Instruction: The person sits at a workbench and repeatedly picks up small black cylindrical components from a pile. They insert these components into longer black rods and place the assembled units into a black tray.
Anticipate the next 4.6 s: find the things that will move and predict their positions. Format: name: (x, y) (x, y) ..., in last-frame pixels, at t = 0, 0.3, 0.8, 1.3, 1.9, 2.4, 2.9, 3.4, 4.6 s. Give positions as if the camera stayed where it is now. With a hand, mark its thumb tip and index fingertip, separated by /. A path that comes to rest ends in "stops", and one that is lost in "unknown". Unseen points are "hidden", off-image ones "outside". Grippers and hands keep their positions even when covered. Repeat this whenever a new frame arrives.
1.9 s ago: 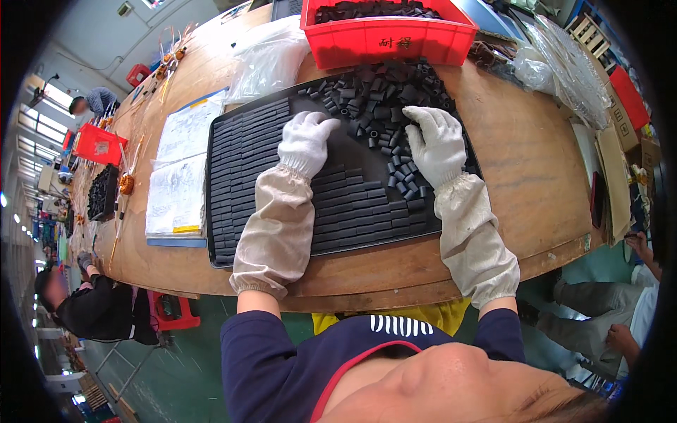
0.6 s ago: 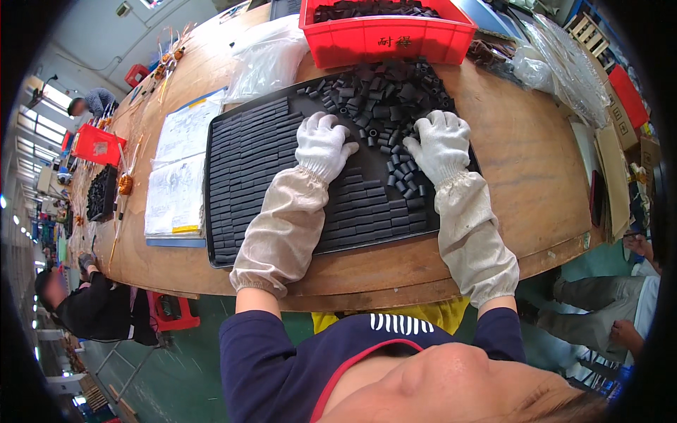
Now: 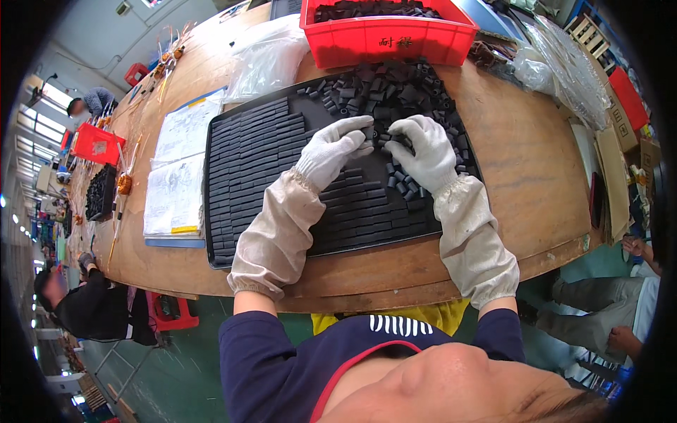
left hand: (361, 133)/(370, 122) (380, 150)/(389, 139) (377, 144)/(378, 136) (378, 147)/(380, 141) (365, 138)/(368, 125) (291, 111)/(293, 103) (298, 93)/(298, 86) (310, 97)/(314, 85) (343, 135)/(360, 130)
right hand: (393, 145)/(395, 132) (391, 152)/(384, 144) (392, 138)/(393, 125) (392, 140)/(391, 131) (387, 149)/(386, 137) (386, 145)/(386, 133) (386, 143)/(386, 133) (387, 145)/(385, 134) (418, 164)/(413, 144)

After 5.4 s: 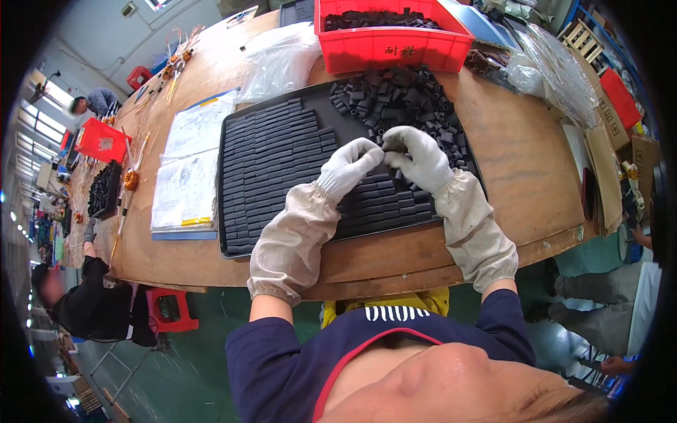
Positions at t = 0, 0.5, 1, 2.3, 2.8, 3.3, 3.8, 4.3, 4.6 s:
small black cylindrical sleeves: (385, 151) (385, 142) (381, 145) (376, 149) (344, 118) hidden hidden hidden hidden
left hand: (379, 150)/(380, 154) (369, 140)/(377, 143) (365, 143)/(371, 140) (367, 147)/(370, 135) (342, 122)/(341, 111) (296, 106)/(304, 97) (286, 99)/(299, 91) (324, 103)/(325, 88) (360, 127)/(369, 124)
right hand: (386, 160)/(386, 137) (385, 156)/(386, 135) (388, 148)/(380, 140) (385, 155)/(378, 142) (385, 145)/(384, 132) (388, 142)/(387, 129) (387, 143)/(387, 131) (433, 112)/(434, 103) (430, 119)/(430, 112)

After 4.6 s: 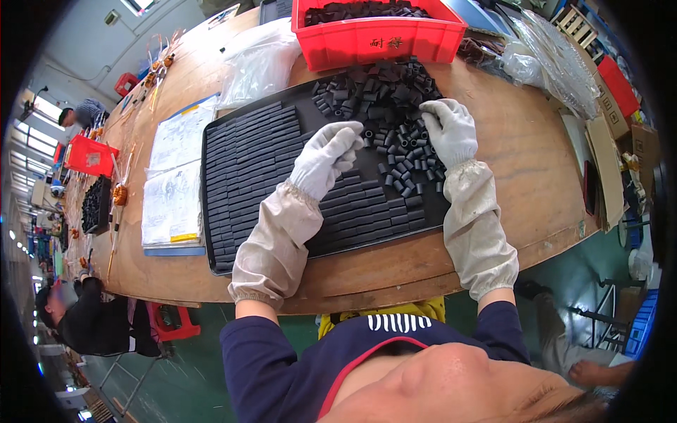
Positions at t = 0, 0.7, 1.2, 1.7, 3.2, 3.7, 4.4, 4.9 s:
small black cylindrical sleeves: hidden (376, 147) (379, 140) (374, 146) (372, 155) (312, 119) hidden hidden
left hand: (346, 132)/(356, 127) (364, 144)/(367, 151) (355, 141)/(366, 135) (356, 145)/(364, 135) (367, 157)/(374, 133) (312, 125)/(310, 112) (307, 133)/(319, 125) (364, 154)/(372, 125)
right hand: (423, 116)/(423, 109) (383, 148)/(378, 137) (381, 152)/(380, 132) (385, 150)/(376, 139) (381, 160)/(372, 146) (385, 145)/(385, 130) (418, 120)/(415, 111) (395, 144)/(389, 138)

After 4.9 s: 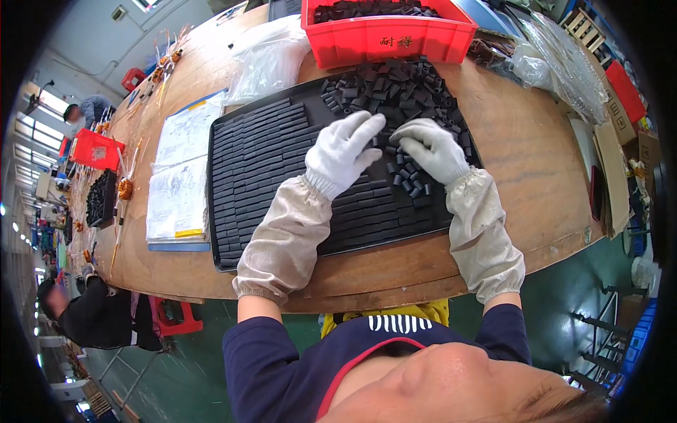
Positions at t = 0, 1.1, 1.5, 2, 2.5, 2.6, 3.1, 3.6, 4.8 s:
small black cylindrical sleeves: hidden (389, 141) (386, 145) (379, 143) (348, 125) (335, 126) hidden hidden hidden
left hand: (372, 153)/(380, 124) (376, 158)/(378, 142) (378, 159)/(381, 149) (374, 151)/(377, 144) (345, 134)/(346, 122) (335, 135)/(333, 124) (335, 158)/(348, 155) (346, 148)/(358, 139) (363, 105)/(368, 95)
right hand: (403, 143)/(398, 137) (401, 140)/(399, 132) (397, 142)/(393, 130) (393, 148)/(393, 136) (396, 141)/(395, 127) (400, 135)/(400, 121) (427, 117)/(426, 106) (418, 131)/(418, 122) (407, 130)/(409, 118)

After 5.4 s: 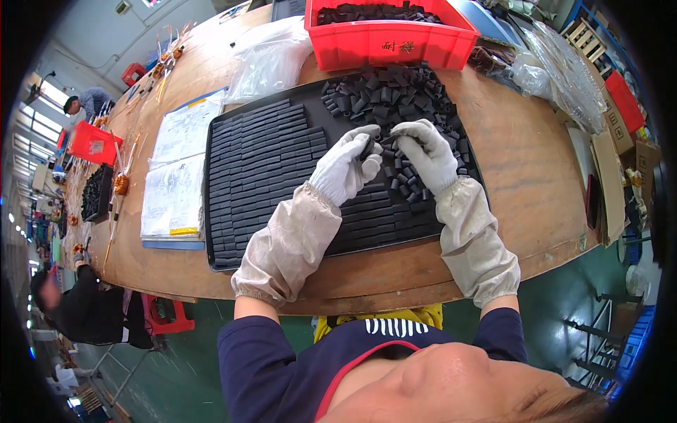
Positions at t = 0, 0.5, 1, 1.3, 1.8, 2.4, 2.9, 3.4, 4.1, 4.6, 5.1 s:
small black cylindrical sleeves: (367, 148) (385, 146) (380, 139) (386, 140) (375, 133) (316, 122) hidden hidden hidden hidden hidden
left hand: (359, 133)/(374, 132) (378, 143)/(386, 145) (375, 143)/(377, 142) (379, 145)/(381, 142) (367, 135)/(365, 124) (308, 125)/(312, 116) (329, 131)/(326, 105) (356, 127)/(361, 121) (366, 134)/(376, 138) (363, 131)/(377, 131) (381, 148)/(382, 143)
right hand: (399, 143)/(393, 134) (398, 147)/(389, 140) (397, 142)/(397, 121) (395, 145)/(390, 132) (389, 149)/(388, 136) (404, 135)/(402, 123) (424, 122)/(424, 113) (408, 147)/(407, 136) (389, 163)/(391, 152) (390, 147)/(390, 133) (393, 144)/(393, 135)

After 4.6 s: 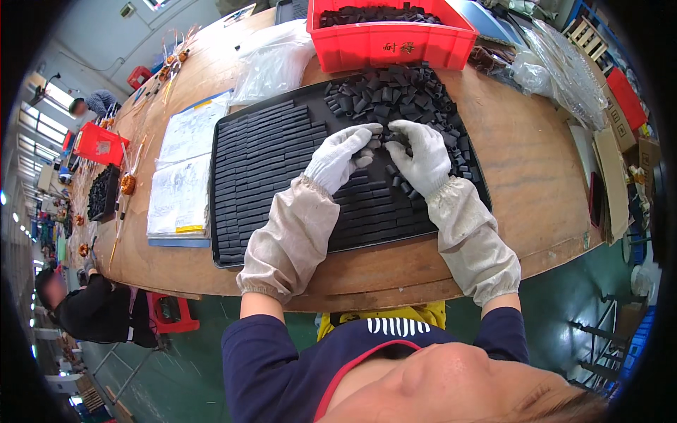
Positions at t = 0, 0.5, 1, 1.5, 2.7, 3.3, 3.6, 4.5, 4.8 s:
left hand: (365, 130)/(379, 130) (382, 146)/(384, 141) (381, 151)/(383, 143) (375, 147)/(378, 141) (345, 141)/(350, 112) (361, 139)/(365, 117) (344, 138)/(361, 129) (339, 155)/(335, 150) (342, 151)/(340, 139)
right hand: (391, 145)/(391, 131) (394, 142)/(393, 133) (391, 145)/(391, 134) (389, 152)/(390, 140) (391, 174)/(394, 163) (387, 156)/(383, 144) (396, 146)/(392, 138) (396, 143)/(394, 135) (393, 147)/(389, 139)

